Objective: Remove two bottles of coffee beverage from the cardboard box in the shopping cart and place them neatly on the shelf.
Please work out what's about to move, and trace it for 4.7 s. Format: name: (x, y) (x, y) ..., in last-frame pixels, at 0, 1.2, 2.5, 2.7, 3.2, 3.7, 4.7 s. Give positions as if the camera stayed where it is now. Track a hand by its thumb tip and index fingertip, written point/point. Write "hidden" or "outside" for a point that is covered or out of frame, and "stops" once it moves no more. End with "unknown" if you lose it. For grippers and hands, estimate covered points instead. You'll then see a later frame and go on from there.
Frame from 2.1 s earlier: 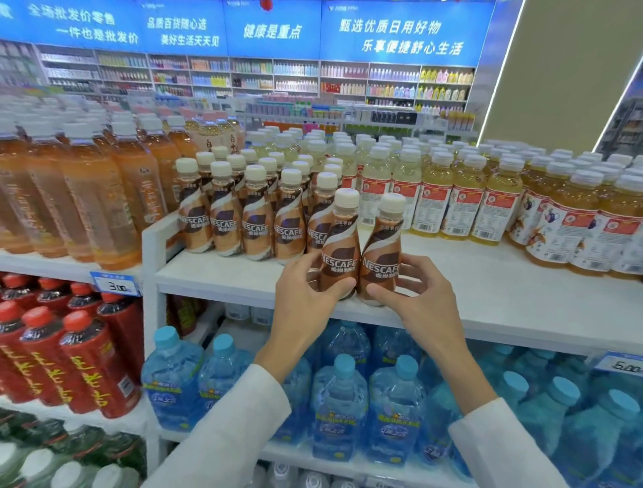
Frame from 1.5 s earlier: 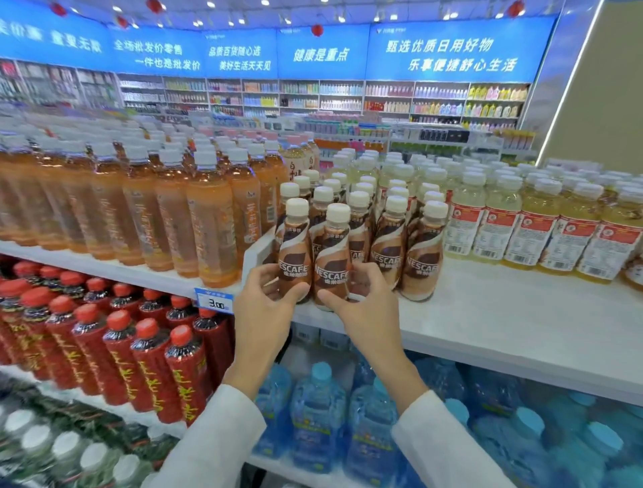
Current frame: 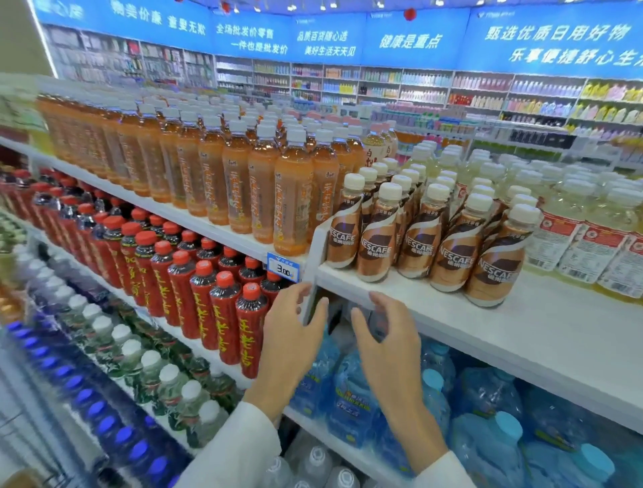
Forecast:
purple-label Nescafe coffee bottle: hidden outside outside outside outside outside (633, 312)
left hand: (321, 302)/(309, 285) outside outside outside outside outside/(460, 486) outside/(615, 297)
right hand: (353, 314)/(363, 297) outside outside outside outside outside outside

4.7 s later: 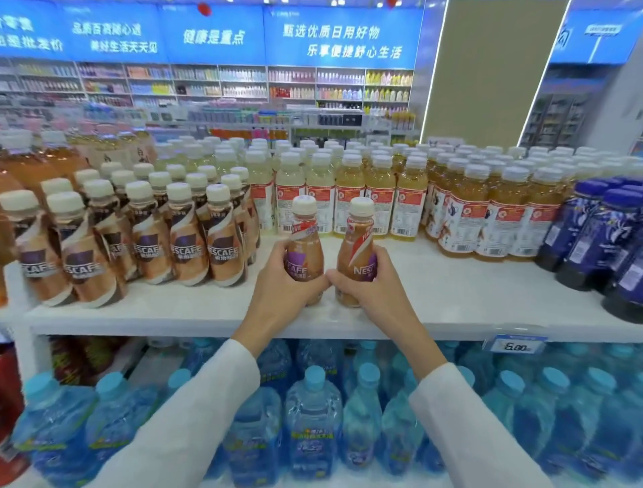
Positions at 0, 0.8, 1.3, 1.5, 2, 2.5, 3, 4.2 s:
purple-label Nescafe coffee bottle: (303, 252) (307, 223) (306, 208) (306, 208) (305, 208) (306, 215) stops
purple-label Nescafe coffee bottle: (356, 254) (338, 222) (334, 209) stops
left hand: (331, 277)/(305, 242) (326, 255)/(301, 234) (321, 238)/(298, 225) (320, 237)/(296, 224) (317, 242)/(290, 227) (281, 330)/(269, 308) outside outside
right hand: (331, 274)/(352, 251) (331, 253)/(349, 235) (332, 236)/(343, 220) (332, 236)/(343, 219) (329, 239)/(348, 221) (364, 330)/(367, 300) outside outside

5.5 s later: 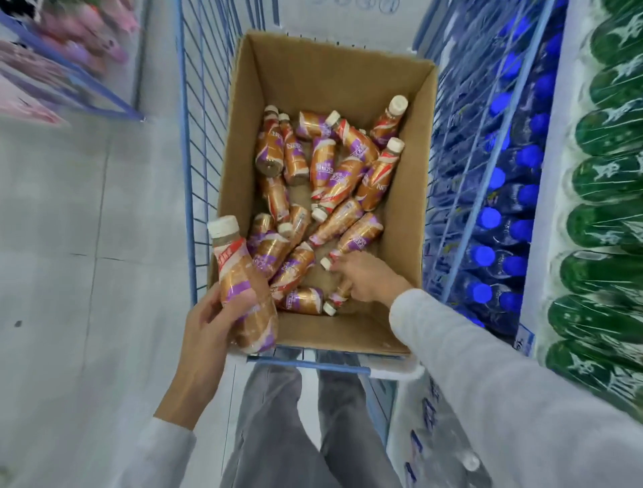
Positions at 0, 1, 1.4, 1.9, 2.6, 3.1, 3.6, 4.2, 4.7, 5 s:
purple-label Nescafe coffee bottle: (244, 289) (371, 367) hidden hidden hidden hidden hidden hidden hidden hidden
purple-label Nescafe coffee bottle: (341, 293) (546, 392) hidden hidden hidden hidden hidden hidden hidden hidden
left hand: (253, 300)/(257, 284) (420, 417)/(403, 311) unknown
right hand: (347, 289)/(333, 271) (495, 461)/(590, 373) unknown

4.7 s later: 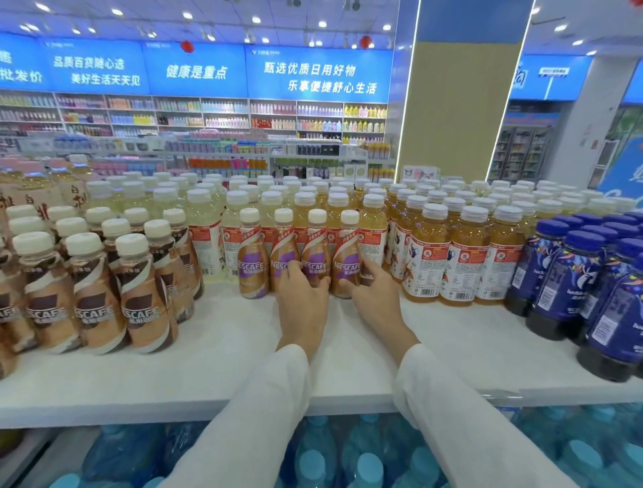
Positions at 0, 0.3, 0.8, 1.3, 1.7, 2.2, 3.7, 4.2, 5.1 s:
left hand: (327, 278)/(305, 266) (322, 277)/(302, 266) (323, 276)/(304, 266) (260, 284)/(229, 259) (251, 281)/(241, 261) (249, 283)/(238, 262) unknown

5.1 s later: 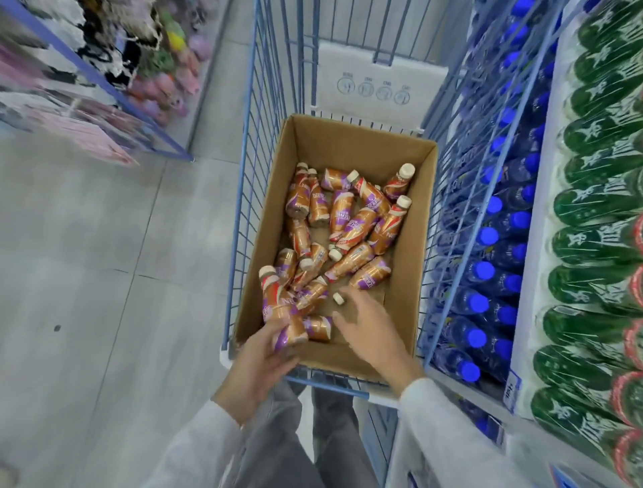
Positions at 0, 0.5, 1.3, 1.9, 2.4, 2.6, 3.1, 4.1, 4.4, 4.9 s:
purple-label Nescafe coffee bottle: (280, 310) (239, 335) hidden hidden hidden hidden hidden hidden hidden hidden
purple-label Nescafe coffee bottle: (309, 295) (292, 309) outside hidden hidden hidden hidden hidden hidden hidden
left hand: (293, 327)/(288, 326) (250, 368)/(244, 345) outside unknown
right hand: (331, 313)/(332, 284) (304, 316)/(291, 285) outside unknown

